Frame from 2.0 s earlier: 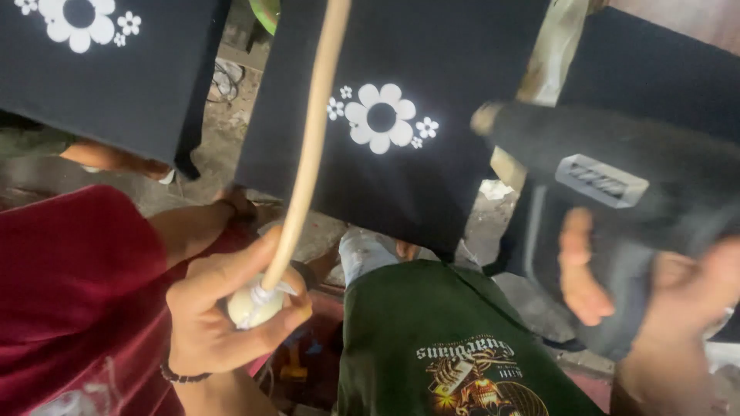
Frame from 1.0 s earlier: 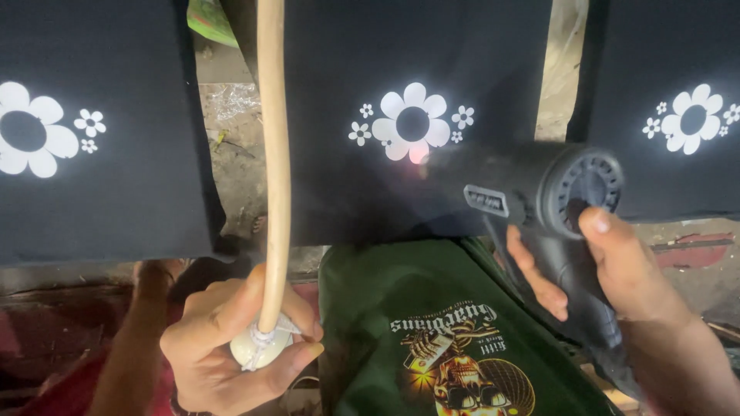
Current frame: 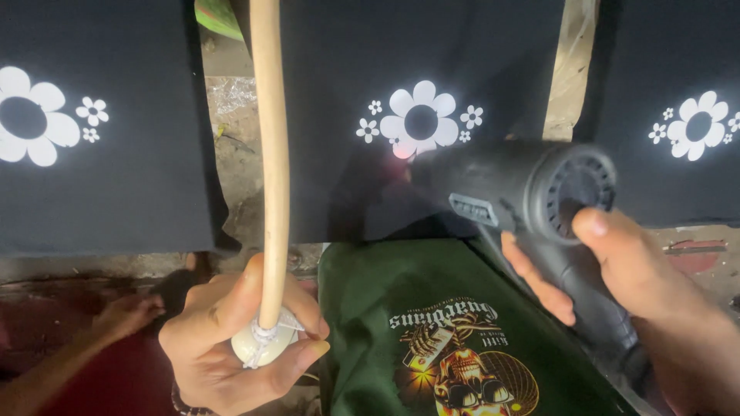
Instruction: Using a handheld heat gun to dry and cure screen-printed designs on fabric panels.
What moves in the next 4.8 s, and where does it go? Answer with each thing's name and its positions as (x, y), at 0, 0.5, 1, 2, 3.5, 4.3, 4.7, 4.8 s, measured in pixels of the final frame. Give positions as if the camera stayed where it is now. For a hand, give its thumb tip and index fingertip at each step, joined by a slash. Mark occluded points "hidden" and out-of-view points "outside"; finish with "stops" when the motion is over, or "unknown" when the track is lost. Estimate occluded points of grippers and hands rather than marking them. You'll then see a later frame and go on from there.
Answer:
black heat gun: (532, 208) (536, 189) (503, 207) (485, 187) (475, 181) (457, 165) (463, 141) (449, 167)
white extension socket with beige cord: (264, 341) (260, 347) (256, 353) (244, 358) (240, 376) (251, 376) (246, 375) (248, 371)
left hand: (322, 352)/(259, 267) (326, 354)/(261, 273) (324, 356)/(247, 278) (314, 363)/(228, 288) (316, 372)/(234, 294) (325, 372)/(244, 301) (320, 371)/(248, 294) (323, 368)/(250, 292)
right hand: (580, 213)/(519, 254) (582, 200)/(518, 254) (551, 216)/(505, 265) (527, 192)/(488, 241) (501, 197)/(472, 228) (486, 189)/(455, 222) (485, 139)/(466, 196) (470, 164)/(456, 206)

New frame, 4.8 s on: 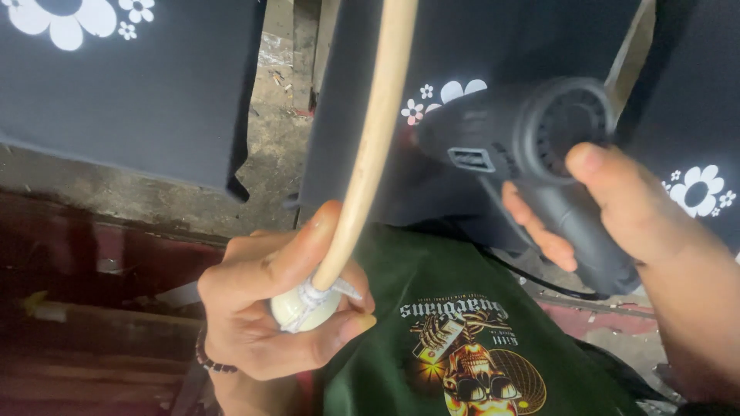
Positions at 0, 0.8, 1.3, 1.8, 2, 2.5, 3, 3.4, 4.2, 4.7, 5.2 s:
black heat gun: (536, 153) (530, 138) (555, 132) (528, 140) (560, 121) (580, 108) (571, 173) (561, 155) (610, 110) (589, 146) (637, 112)
white extension socket with beige cord: (305, 304) (304, 298) (289, 305) (288, 306) (290, 306) (302, 299) (309, 295) (323, 300) (341, 294) (355, 291) (358, 297)
left hand: (373, 321)/(333, 219) (372, 320)/(327, 212) (360, 321)/(305, 212) (354, 325)/(300, 213) (355, 328)/(299, 213) (360, 321)/(308, 204) (363, 321)/(319, 202) (375, 324)/(335, 203) (384, 323)/(343, 202) (392, 322)/(359, 201) (392, 329)/(362, 206)
right hand: (574, 149)/(521, 195) (578, 135)/(514, 182) (601, 135)/(535, 183) (569, 134)/(515, 175) (604, 101)/(536, 177) (623, 105)/(555, 148) (617, 172)/(562, 193) (600, 154)/(543, 190) (646, 113)/(567, 171) (638, 142)/(564, 193) (686, 103)/(592, 168)

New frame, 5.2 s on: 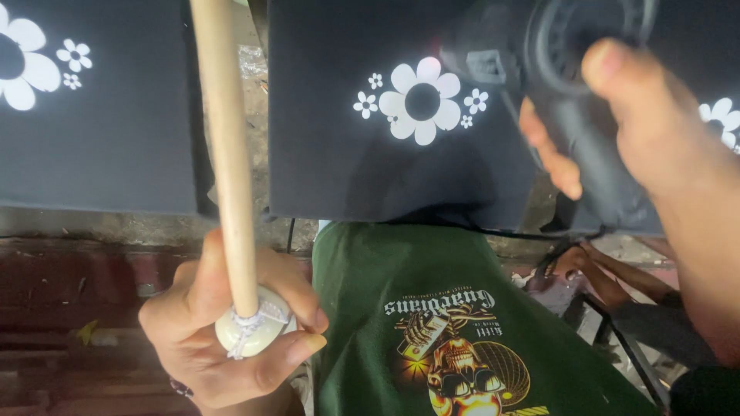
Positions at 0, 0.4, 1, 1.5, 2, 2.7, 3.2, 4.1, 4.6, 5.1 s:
black heat gun: (557, 72) (548, 104) (568, 105) (589, 66) (571, 101) (604, 121) (610, 163) (590, 177) (583, 123) (558, 141)
white extension socket with beige cord: (251, 326) (270, 319) (268, 311) (275, 311) (272, 310) (281, 309) (286, 324) (271, 291) (237, 258) (222, 264)
left hand: (315, 345)/(221, 239) (329, 340)/(251, 233) (331, 330)/(241, 219) (338, 329)/(260, 218) (330, 334)/(254, 223) (332, 335)/(260, 219) (339, 344)/(265, 240) (318, 320)/(231, 194) (292, 286)/(171, 146) (277, 289)/(152, 155)
right hand: (593, 56)/(534, 138) (599, 96)/(538, 150) (624, 82)/(555, 158) (636, 67)/(559, 149) (628, 88)/(568, 172) (642, 122)/(575, 175) (650, 166)/(592, 205) (633, 183)/(578, 221) (632, 119)/(564, 184) (588, 163)/(541, 195)

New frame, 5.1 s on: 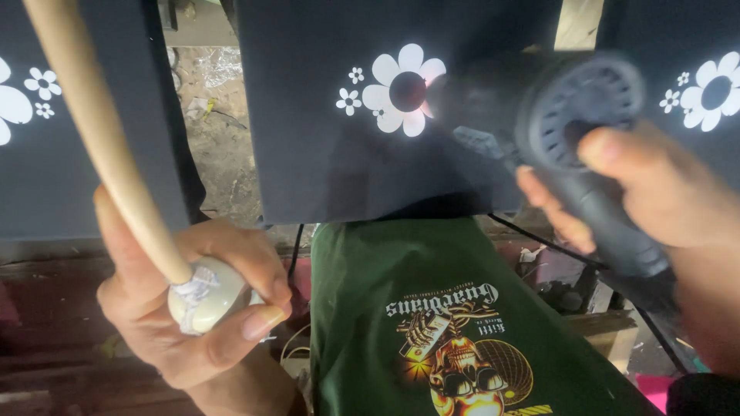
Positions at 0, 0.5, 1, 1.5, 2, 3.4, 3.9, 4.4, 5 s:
black heat gun: (549, 133) (564, 144) (591, 157) (659, 82) (627, 126) (633, 83) (532, 229) (468, 320) outside
white extension socket with beige cord: (206, 297) (201, 311) (225, 310) (216, 308) (229, 296) outside outside outside outside
left hand: (269, 311)/(114, 198) (266, 320)/(107, 207) (282, 324)/(135, 216) (275, 322)/(93, 197) (284, 309)/(109, 185) outside outside outside outside
right hand: (581, 157)/(536, 189) (592, 158)/(549, 205) (646, 150)/(581, 187) (720, 91)/(615, 169) (679, 119)/(601, 166) (662, 98)/(605, 150) unknown

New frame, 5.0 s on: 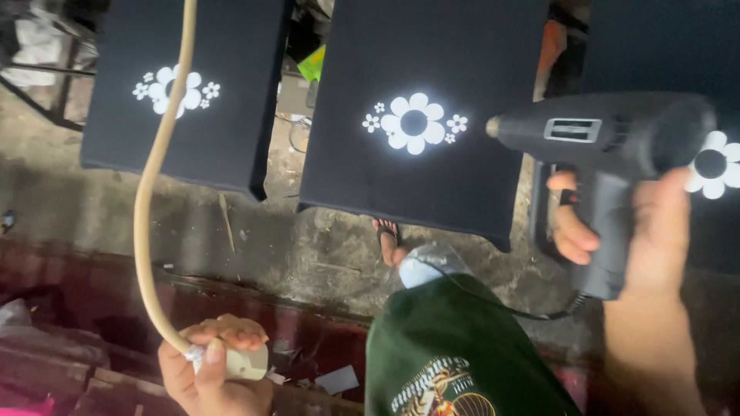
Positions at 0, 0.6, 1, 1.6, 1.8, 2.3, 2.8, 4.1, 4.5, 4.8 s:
black heat gun: (604, 159) (493, 110) (460, 103) (465, 97) (448, 111) (466, 102) (503, 115) (487, 43) (495, 51) (476, 49)
white extension socket with beige cord: (235, 363) (200, 202) (199, 152) (201, 119) (202, 112) (205, 115) (207, 117) (190, 122) (171, 133) (169, 128)
left hand: (219, 347)/(213, 337) (190, 190)/(190, 177) (187, 140)/(185, 124) (189, 108)/(188, 89) (194, 97)/(187, 83) (193, 96)/(187, 85) (194, 98)/(190, 87) (171, 107)/(168, 91) (133, 117)/(146, 95) (121, 100)/(145, 87)
right hand: (683, 179)/(564, 164) (504, 112)/(484, 113) (477, 93)/(434, 136) (476, 80)/(437, 143) (456, 93)/(470, 109) (477, 82)/(450, 141) (528, 102)/(479, 158) (501, 17)/(465, 104) (511, 34)/(470, 103) (492, 32)/(466, 81)

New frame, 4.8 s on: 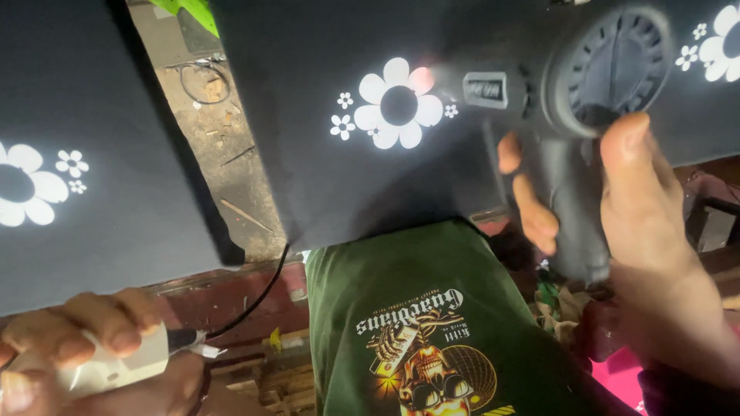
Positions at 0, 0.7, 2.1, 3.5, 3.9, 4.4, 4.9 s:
black heat gun: (561, 110) (513, 123) (483, 149) (457, 173) (449, 185) (416, 167) (392, 187)
white extension socket with beige cord: (108, 363) (106, 355) (107, 372) (111, 389) (125, 394) (123, 414) (132, 411)
left hand: outside/(22, 359) (129, 401)/(14, 345) (29, 388)/(16, 377) (51, 392)/(25, 392) (68, 396)/(37, 396) outside outside
right hand: (628, 126)/(527, 138) (594, 123)/(478, 145) (540, 156)/(466, 176) (509, 186)/(448, 153) (491, 210)/(438, 125) (452, 196)/(411, 178) (428, 218)/(392, 164)

